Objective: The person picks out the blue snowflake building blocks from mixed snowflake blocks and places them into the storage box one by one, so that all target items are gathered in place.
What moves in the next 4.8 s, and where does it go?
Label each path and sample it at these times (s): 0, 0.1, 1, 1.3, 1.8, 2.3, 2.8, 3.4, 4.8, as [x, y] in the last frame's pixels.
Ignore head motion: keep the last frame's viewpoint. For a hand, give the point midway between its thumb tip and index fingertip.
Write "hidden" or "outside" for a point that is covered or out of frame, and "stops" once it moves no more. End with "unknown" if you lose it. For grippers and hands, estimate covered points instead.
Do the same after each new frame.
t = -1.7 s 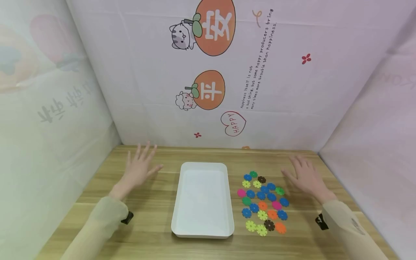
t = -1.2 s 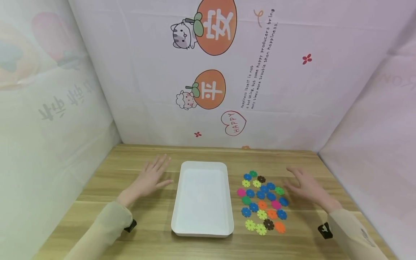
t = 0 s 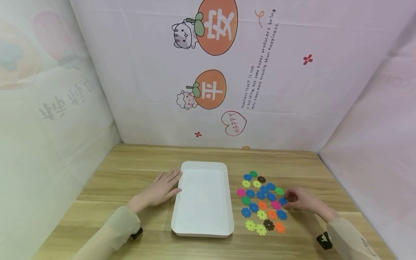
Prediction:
blue snowflake block: [283, 201] [283, 202] [283, 201] [283, 201] [273, 194] [247, 188] [219, 194] [196, 207] [190, 217]
right hand: [288, 204] [288, 204] [289, 202] [290, 199] [278, 192] [253, 186] [226, 192] [203, 204] [200, 210]

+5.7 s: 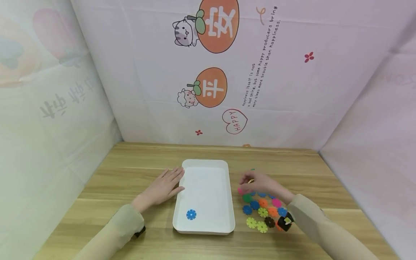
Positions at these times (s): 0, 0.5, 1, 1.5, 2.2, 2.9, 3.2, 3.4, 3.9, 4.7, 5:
blue snowflake block: [271, 184] [271, 184] [271, 184] [271, 184] [271, 182] [268, 181] [260, 179] [252, 179] [228, 182] [197, 195] [193, 199]
right hand: [244, 187] [269, 178] [277, 181] [277, 184] [277, 185] [274, 178] [265, 176] [258, 177] [235, 180] [203, 192] [199, 195]

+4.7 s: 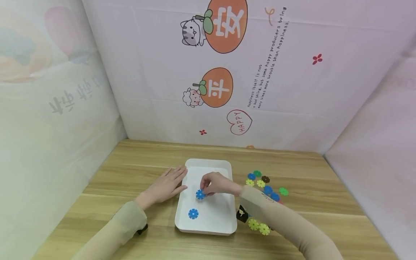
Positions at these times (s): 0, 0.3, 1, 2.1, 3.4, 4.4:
blue snowflake block: [200, 194] [196, 198] [194, 203] stops
right hand: [206, 192] [202, 195] [200, 199] [200, 197] [264, 188] [279, 198]

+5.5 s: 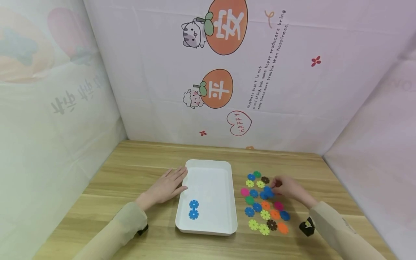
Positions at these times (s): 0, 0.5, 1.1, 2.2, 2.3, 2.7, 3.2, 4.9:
blue snowflake block: [269, 192] [249, 184] [215, 186] [195, 193] stops
right hand: [276, 191] [255, 182] [223, 184] [201, 191] [201, 192] [201, 192] [203, 191] [278, 204]

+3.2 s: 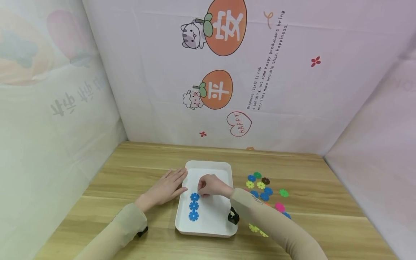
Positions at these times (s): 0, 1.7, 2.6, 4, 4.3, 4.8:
blue snowflake block: [287, 215] [287, 215] [285, 215] [252, 190] [237, 184] [212, 183]
right hand: [203, 192] [279, 206] [290, 216] [259, 189] [243, 182] [219, 181]

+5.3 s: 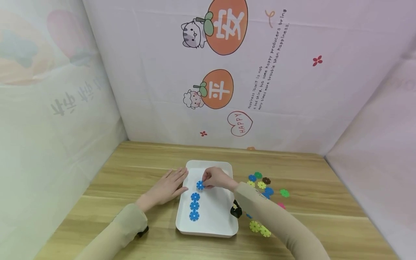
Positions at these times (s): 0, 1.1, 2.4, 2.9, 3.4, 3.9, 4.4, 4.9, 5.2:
blue snowflake block: [269, 191] [269, 191] [269, 191] [269, 191] [268, 190] [268, 190] [270, 190] [266, 186] [254, 179]
right hand: [207, 183] [202, 185] [247, 182] [269, 186] [276, 191] [274, 191] [276, 191] [272, 185] [260, 178]

